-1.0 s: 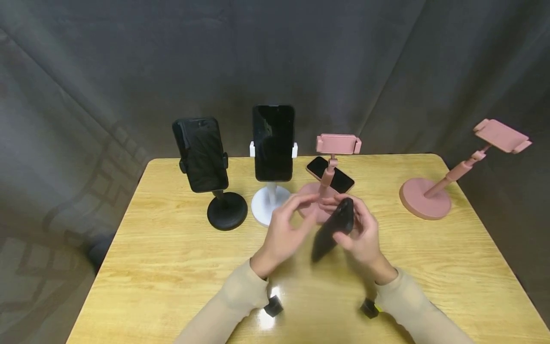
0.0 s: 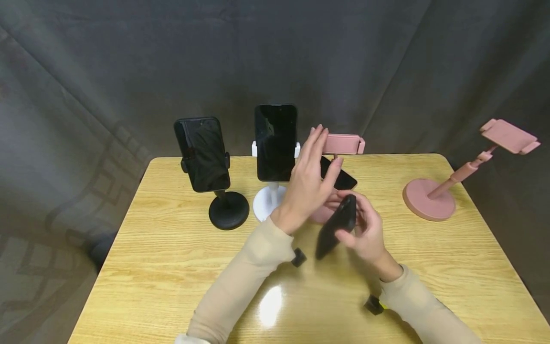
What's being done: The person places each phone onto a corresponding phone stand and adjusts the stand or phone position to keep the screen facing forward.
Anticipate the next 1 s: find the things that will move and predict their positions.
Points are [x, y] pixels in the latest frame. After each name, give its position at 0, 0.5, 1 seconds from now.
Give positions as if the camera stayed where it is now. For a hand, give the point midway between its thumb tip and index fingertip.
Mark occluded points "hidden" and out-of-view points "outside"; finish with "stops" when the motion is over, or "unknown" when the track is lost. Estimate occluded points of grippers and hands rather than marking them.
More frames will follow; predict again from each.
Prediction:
black smartphone: [336, 226] [357, 208] [370, 175]
right hand: [339, 211] [367, 189] [378, 154]

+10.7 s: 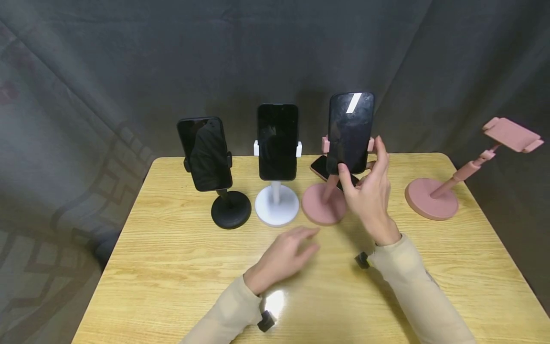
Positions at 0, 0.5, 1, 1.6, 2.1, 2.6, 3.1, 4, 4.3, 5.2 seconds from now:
pink phone stand: [461, 175] [461, 175] [461, 175] [461, 175] [461, 175] [461, 175] [462, 174] [436, 176] [425, 178] [401, 183]
left hand: [322, 240] [321, 241] [314, 246] [312, 250] [314, 255] [319, 259] [327, 257] [361, 237] [367, 231] [368, 226]
right hand: [366, 151] [365, 171] [371, 189] [369, 203] [380, 207] [420, 203] [419, 209] [399, 214] [392, 217] [377, 223]

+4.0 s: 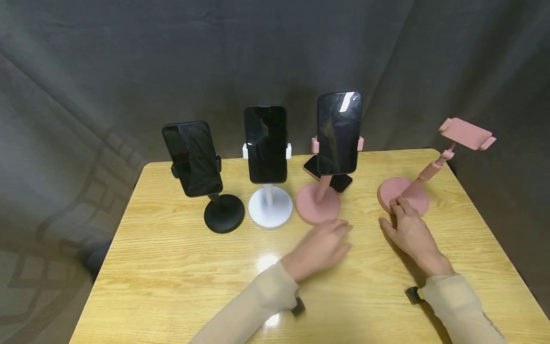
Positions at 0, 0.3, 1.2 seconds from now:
pink phone stand: [426, 174] [415, 176] [391, 182]
left hand: [355, 236] [360, 230] [362, 225]
right hand: [393, 212] [385, 215] [371, 222]

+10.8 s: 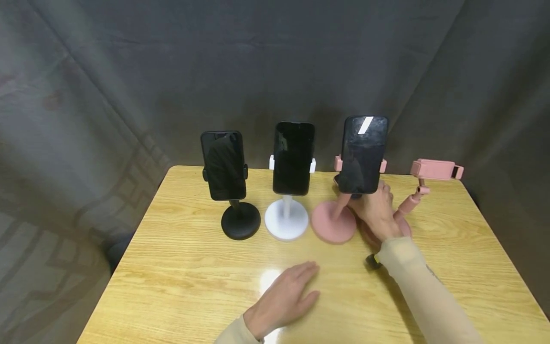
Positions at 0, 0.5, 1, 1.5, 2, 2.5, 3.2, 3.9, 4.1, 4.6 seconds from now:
pink-backed smartphone: [353, 191] [358, 200] [357, 212] [363, 226] [355, 237] [342, 242] [331, 252] [327, 259] stops
left hand: [322, 282] [325, 285] [325, 285] [325, 284] [323, 279] [322, 270] [325, 265] [322, 272] [324, 272] [326, 278]
right hand: [360, 189] [365, 209] [365, 222] [375, 239] [362, 249] [343, 251] [331, 258] stops

